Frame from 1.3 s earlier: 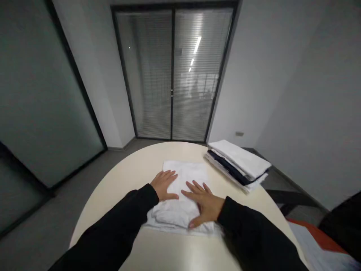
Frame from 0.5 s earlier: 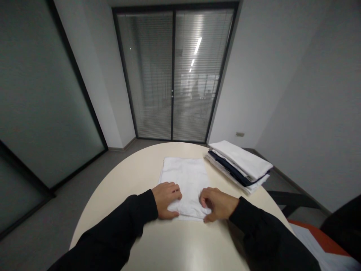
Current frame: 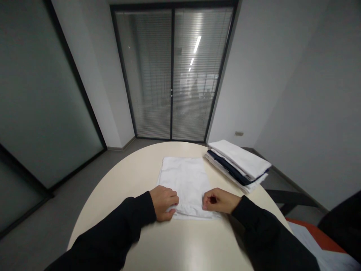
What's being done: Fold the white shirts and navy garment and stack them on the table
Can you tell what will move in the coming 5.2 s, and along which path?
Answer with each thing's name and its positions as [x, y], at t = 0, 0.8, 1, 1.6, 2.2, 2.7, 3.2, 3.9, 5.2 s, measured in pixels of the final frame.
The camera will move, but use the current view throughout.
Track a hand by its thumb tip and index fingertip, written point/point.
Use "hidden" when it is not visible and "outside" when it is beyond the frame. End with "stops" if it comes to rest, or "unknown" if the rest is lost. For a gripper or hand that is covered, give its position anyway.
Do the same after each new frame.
white shirt: [185, 187] [186, 187] [186, 186] [183, 185] [181, 183] [178, 185] [178, 182] [180, 187] [185, 204]
left hand: [172, 212]/[175, 206] [169, 212]/[172, 206] [169, 212]/[171, 207] [171, 221]/[171, 215] [174, 218]/[173, 214] [171, 228]/[168, 222] [170, 218]/[175, 216] [178, 216]/[176, 208] [164, 184]/[163, 172]
right hand: [203, 210]/[207, 210] [216, 219]/[205, 209] [218, 210]/[207, 208] [215, 216]/[207, 206] [201, 218]/[198, 213] [207, 217]/[204, 214] [206, 212]/[203, 209] [199, 211]/[207, 214] [204, 185]/[205, 181]

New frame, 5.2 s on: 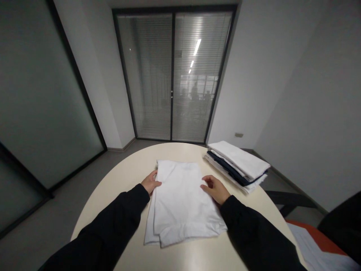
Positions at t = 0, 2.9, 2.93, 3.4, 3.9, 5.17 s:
white shirt: [182, 202] [189, 203] [189, 203] [191, 203] [189, 198] [185, 189]
left hand: [163, 184]/[162, 172] [165, 185]/[164, 180] [165, 185]/[165, 180] [163, 188]/[166, 183] [158, 174]/[160, 173] [173, 215]/[182, 190]
right hand: [202, 185]/[203, 181] [207, 190]/[202, 178] [207, 190]/[202, 180] [209, 184]/[205, 181] [209, 177]/[204, 175] [188, 197]/[189, 180]

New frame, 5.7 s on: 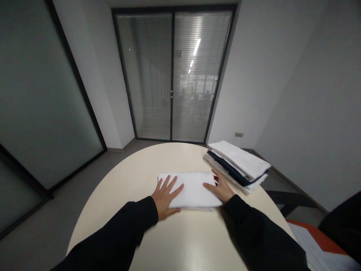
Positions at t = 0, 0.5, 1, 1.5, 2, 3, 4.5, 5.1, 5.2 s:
white shirt: [190, 190] [190, 187] [201, 170] [241, 139] [237, 153] [240, 152] [240, 152] [240, 152] [236, 150]
left hand: [178, 211]/[182, 186] [177, 203]/[177, 180] unknown
right hand: [204, 183]/[209, 171] [206, 186]/[207, 173] [219, 170]/[223, 157] [254, 150]/[260, 143] [258, 150]/[275, 147] [202, 172]/[201, 166] [196, 183]/[195, 175] [233, 158]/[235, 150] [235, 158]/[235, 154]

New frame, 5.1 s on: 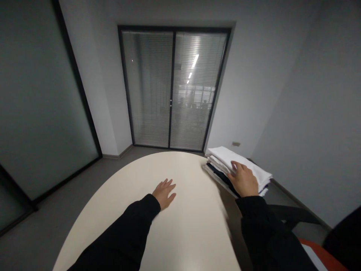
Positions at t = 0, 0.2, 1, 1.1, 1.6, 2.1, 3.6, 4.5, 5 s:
white shirt: [236, 163] [234, 163] [202, 169] [199, 171] [185, 190] [191, 195] [186, 213] [181, 210] [178, 226]
white shirt: [222, 167] [222, 167] [222, 167] [222, 167] [222, 167] [222, 167] [238, 169] [220, 177] [211, 191]
left hand: [174, 194]/[175, 186] [174, 194]/[175, 186] [186, 187]/[166, 163] [186, 184]/[161, 159] [173, 175]/[171, 160] [195, 196]/[187, 171] [184, 179]/[178, 186] [181, 173]/[181, 165] [190, 191]/[196, 179]
right hand: [231, 171]/[232, 163] [234, 171]/[234, 167] [223, 163]/[225, 157] [221, 164]/[222, 158] [196, 183]/[196, 171] [203, 171]/[196, 174] [235, 174]/[235, 173] [230, 157]/[226, 160] [218, 162]/[207, 161]

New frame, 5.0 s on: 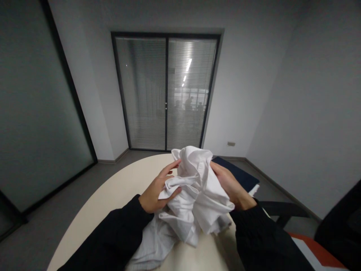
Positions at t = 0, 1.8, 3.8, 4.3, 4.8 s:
white shirt: [166, 222] hidden [158, 249] [72, 182] [121, 195]
white shirt: [200, 188] hidden [212, 173] outside [140, 136]
navy garment: [240, 175] [215, 166] hidden [146, 193] [147, 170]
right hand: [207, 160]/[198, 160] [227, 158]/[223, 155] unknown

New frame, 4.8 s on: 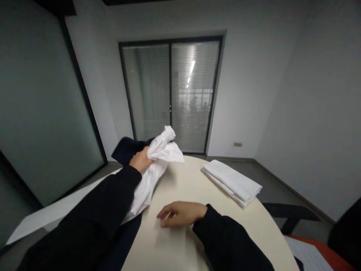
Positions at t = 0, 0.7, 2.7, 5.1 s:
white shirt: [131, 191] [150, 199] hidden hidden
white shirt: [147, 143] [170, 169] [170, 169] hidden
navy garment: [151, 170] [152, 160] stops
white shirt: [233, 181] [231, 177] [103, 101] [116, 233]
white shirt: [230, 193] [230, 193] [227, 180] [164, 172]
right hand: [163, 227]/[158, 221] [230, 179]/[229, 178] [227, 185]/[226, 180] unknown

